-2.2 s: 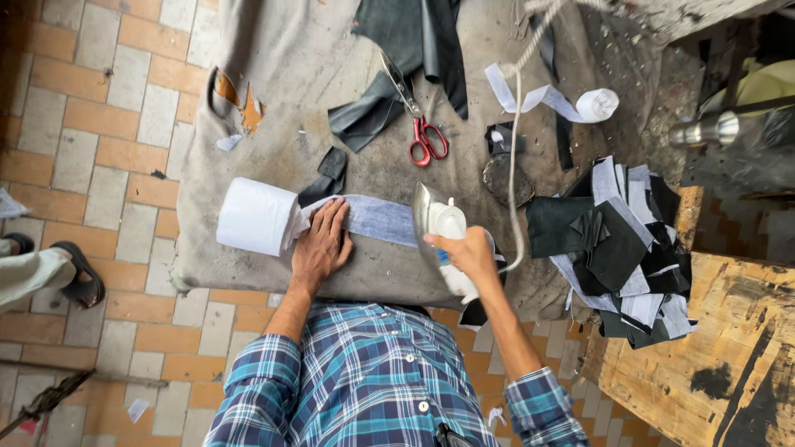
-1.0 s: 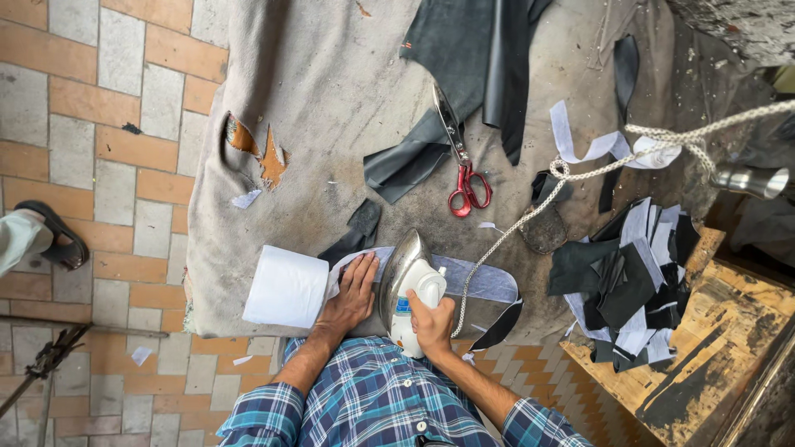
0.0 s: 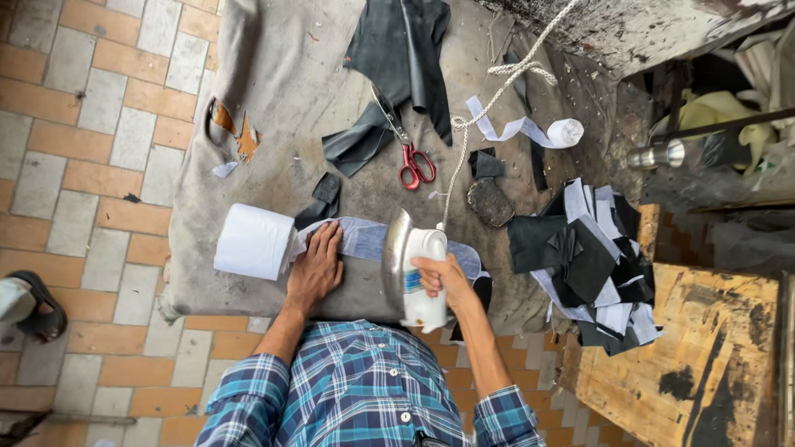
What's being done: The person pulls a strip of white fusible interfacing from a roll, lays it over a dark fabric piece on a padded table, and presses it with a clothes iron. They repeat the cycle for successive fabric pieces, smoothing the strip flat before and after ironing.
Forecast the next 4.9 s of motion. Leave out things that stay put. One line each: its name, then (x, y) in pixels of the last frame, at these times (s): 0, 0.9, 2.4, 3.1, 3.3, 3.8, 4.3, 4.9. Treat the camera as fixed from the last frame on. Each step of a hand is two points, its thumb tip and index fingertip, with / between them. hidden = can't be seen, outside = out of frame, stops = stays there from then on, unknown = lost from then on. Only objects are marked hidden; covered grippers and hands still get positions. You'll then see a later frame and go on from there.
white clothes iron: (416, 269) (421, 260) (507, 204) stops
white interfacing strip: (370, 240) (370, 240) (370, 240) (406, 246) (411, 248) (452, 271) (448, 255) (476, 256)
dark tapered fabric piece: (354, 144) (354, 144) (354, 144) (354, 144) (354, 144) (354, 144) (354, 144) (412, 256)
left hand: (340, 259)/(339, 226) (343, 275)/(339, 243) (339, 256)/(339, 225) (333, 261)/(337, 229) (338, 272)/(349, 240) (320, 252)/(325, 226) (382, 181)/(384, 158) (420, 242)/(423, 226)
right hand: (413, 262)/(437, 274) (420, 274)/(425, 270) (494, 214)/(510, 204) (468, 283)/(477, 274) (488, 286)/(489, 281) (570, 287)/(565, 280) (512, 276)/(522, 263) (433, 252)/(435, 238)

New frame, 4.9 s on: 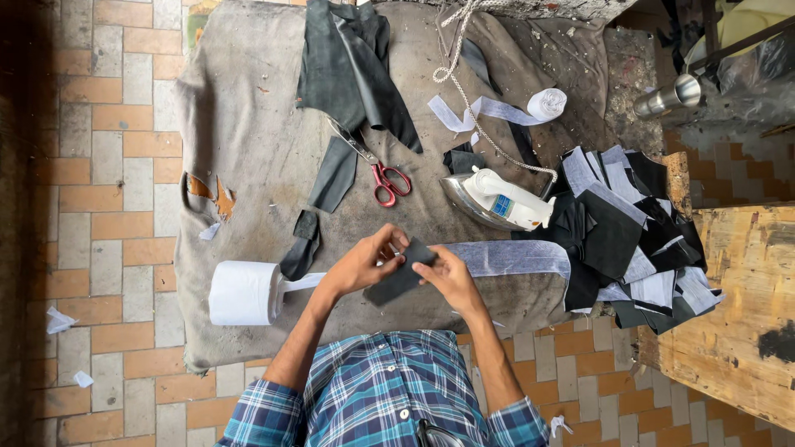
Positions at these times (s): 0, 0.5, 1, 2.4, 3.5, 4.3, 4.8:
white interfacing strip: (472, 258) (472, 258) (417, 275) (418, 292) (396, 292) (396, 289) (394, 282)
dark tapered fabric piece: (400, 274) (385, 247) (380, 263) stops
left hand: (401, 260)/(402, 243) (365, 251)/(359, 260) (358, 299)/(348, 293) (337, 299)/(340, 291) (339, 304)/(326, 282) (339, 299)/(323, 283) (343, 307)/(326, 283)
right hand: (420, 265)/(422, 250) (405, 234)/(409, 230) (405, 272)/(421, 246) (436, 301)/(441, 285) (471, 306)/(469, 287) (479, 297)/(477, 289) (470, 311)/(477, 271)

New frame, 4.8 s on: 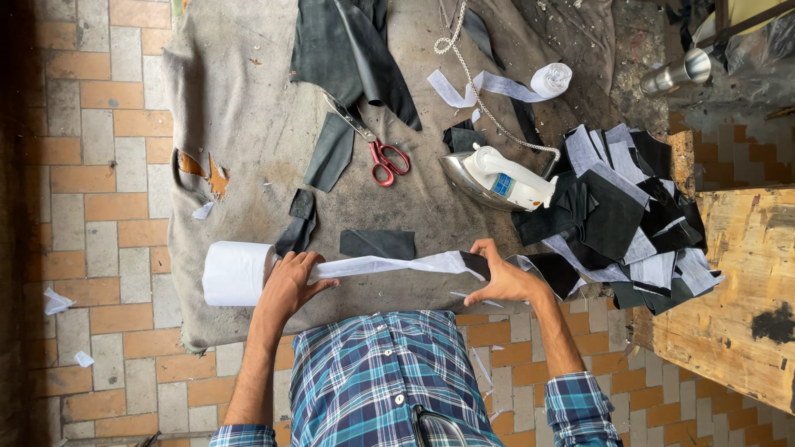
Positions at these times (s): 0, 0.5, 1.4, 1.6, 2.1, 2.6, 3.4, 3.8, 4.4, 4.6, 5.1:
white interfacing strip: (391, 263) (403, 265) (398, 263) (386, 253) (382, 247) (379, 248) (371, 247) (371, 247) (380, 249) stops
left hand: (339, 288)/(322, 264) (359, 287)/(350, 270) (350, 262)/(337, 256) (338, 249)/(323, 235) (335, 244)/(322, 229) (329, 245)/(319, 232) (328, 241)/(317, 235) (321, 243)/(323, 222) (359, 247)/(351, 231) (363, 240)/(347, 228) (353, 233)/(335, 225)
right hand: (468, 293)/(475, 253) (472, 265)/(468, 263) (450, 263)/(453, 257) (432, 249)/(436, 239) (428, 244)/(436, 232) (422, 242)/(437, 227) (408, 251)/(416, 236) (406, 251)/(414, 234) (406, 254)/(394, 239) (408, 256)/(392, 234) (407, 258)/(391, 230)

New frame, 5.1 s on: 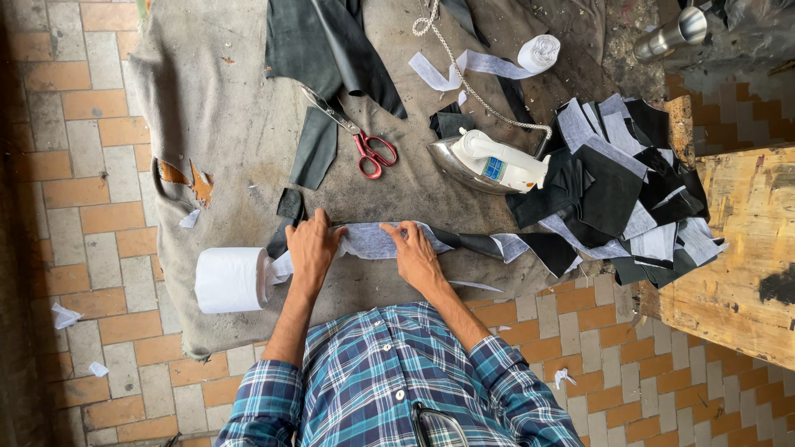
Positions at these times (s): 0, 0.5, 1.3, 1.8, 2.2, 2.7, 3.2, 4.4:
white clothes iron: (489, 163) (489, 163) (489, 163) (489, 163) (489, 163) (489, 163) (473, 180) (390, 253)
white interfacing strip: (370, 241) (368, 240) (372, 236) (348, 247) stops
left hand: (345, 229)/(326, 222) (333, 225)/(327, 219) (326, 232)/(335, 222) (340, 265)/(340, 243) (335, 255)/(335, 244) (341, 256)/(343, 230) (343, 256)/(346, 229) (334, 262)/(327, 247)
right hand: (401, 250)/(383, 223) (399, 246)/(398, 216) (406, 247)/(407, 222) (415, 255)/(415, 246) (422, 253)/(420, 247) (466, 182)/(470, 172) (453, 185)/(476, 173) (375, 264)/(390, 267)

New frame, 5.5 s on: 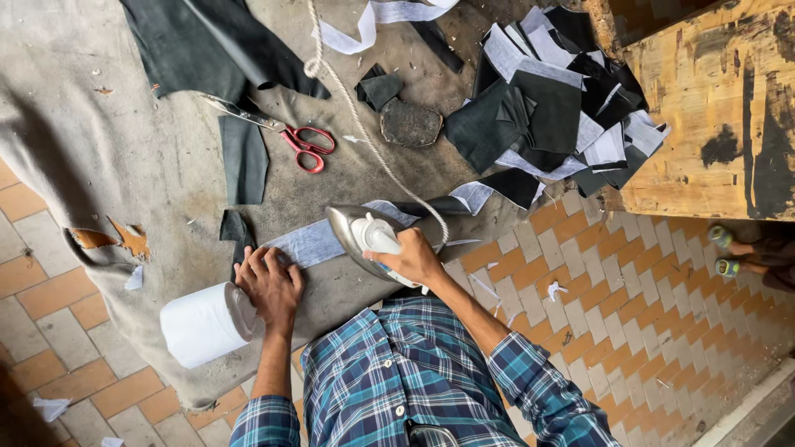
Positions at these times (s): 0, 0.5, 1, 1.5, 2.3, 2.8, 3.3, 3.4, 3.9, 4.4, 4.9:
white clothes iron: (376, 243) (387, 238) (388, 238) (401, 237) (346, 233) (345, 236) (367, 219) (368, 209) (333, 256) (325, 259) (314, 256)
left hand: (291, 264)/(275, 248) (297, 270)/(283, 254) (299, 274)/(286, 260) (293, 260)/(278, 239) (285, 266)/(283, 249) (280, 276)/(285, 260) (272, 265)/(278, 251) (273, 264)/(278, 251) (273, 270)/(275, 251) (269, 269)/(270, 255) (251, 261)/(252, 247)
right hand: (368, 256)/(392, 256) (375, 243)/(398, 250) (377, 247)/(395, 257) (391, 236)/(412, 243) (350, 256)/(361, 233) (340, 262)/(354, 250) (366, 232)/(371, 214) (363, 228)/(371, 210) (313, 251)/(344, 260) (309, 257)/(335, 263) (290, 254)/(315, 261)

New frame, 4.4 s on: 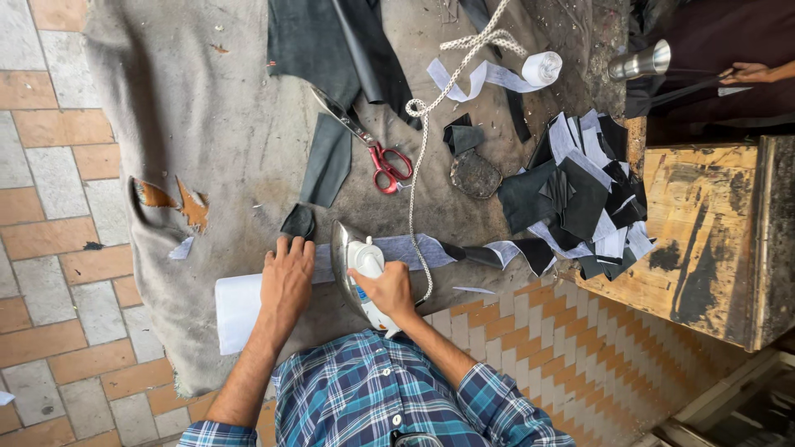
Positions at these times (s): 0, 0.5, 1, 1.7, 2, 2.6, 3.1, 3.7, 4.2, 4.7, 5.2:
white clothes iron: (364, 277) (357, 272) (473, 201) (498, 184) stops
large white interfacing roll: (242, 313) (242, 313) (242, 313) (242, 313) (242, 313) (242, 313) (242, 313) (232, 306) (225, 302) (222, 297) (226, 295)
white interfacing strip: (395, 252) (395, 252) (395, 252) (395, 252) (395, 252) (395, 252) (395, 252) (390, 263) (427, 304) (419, 317) (425, 279)
small dark rectangular fabric piece: (463, 135) (463, 135) (463, 135) (455, 128) (445, 187) (411, 310) (393, 300) (421, 321) stops
left hand: (301, 269)/(306, 255) (284, 255)/(292, 242) (285, 247)/(287, 235) (331, 283)/(324, 268) (361, 295)/(345, 270) (367, 310)/(358, 296) (344, 277)/(333, 257) (265, 289)/(268, 255) (272, 299)/(260, 260) (289, 294)/(273, 256) (334, 296)/(329, 268)
right hand: (351, 271)/(370, 282) (336, 264)/(352, 275) (453, 223)/(461, 202) (439, 123)/(444, 102) (426, 171)/(431, 155) (380, 282)/(390, 256) (387, 275)/(393, 259) (482, 235)/(485, 230) (522, 287)/(525, 284) (515, 289)/(512, 284) (455, 273)/(458, 250)

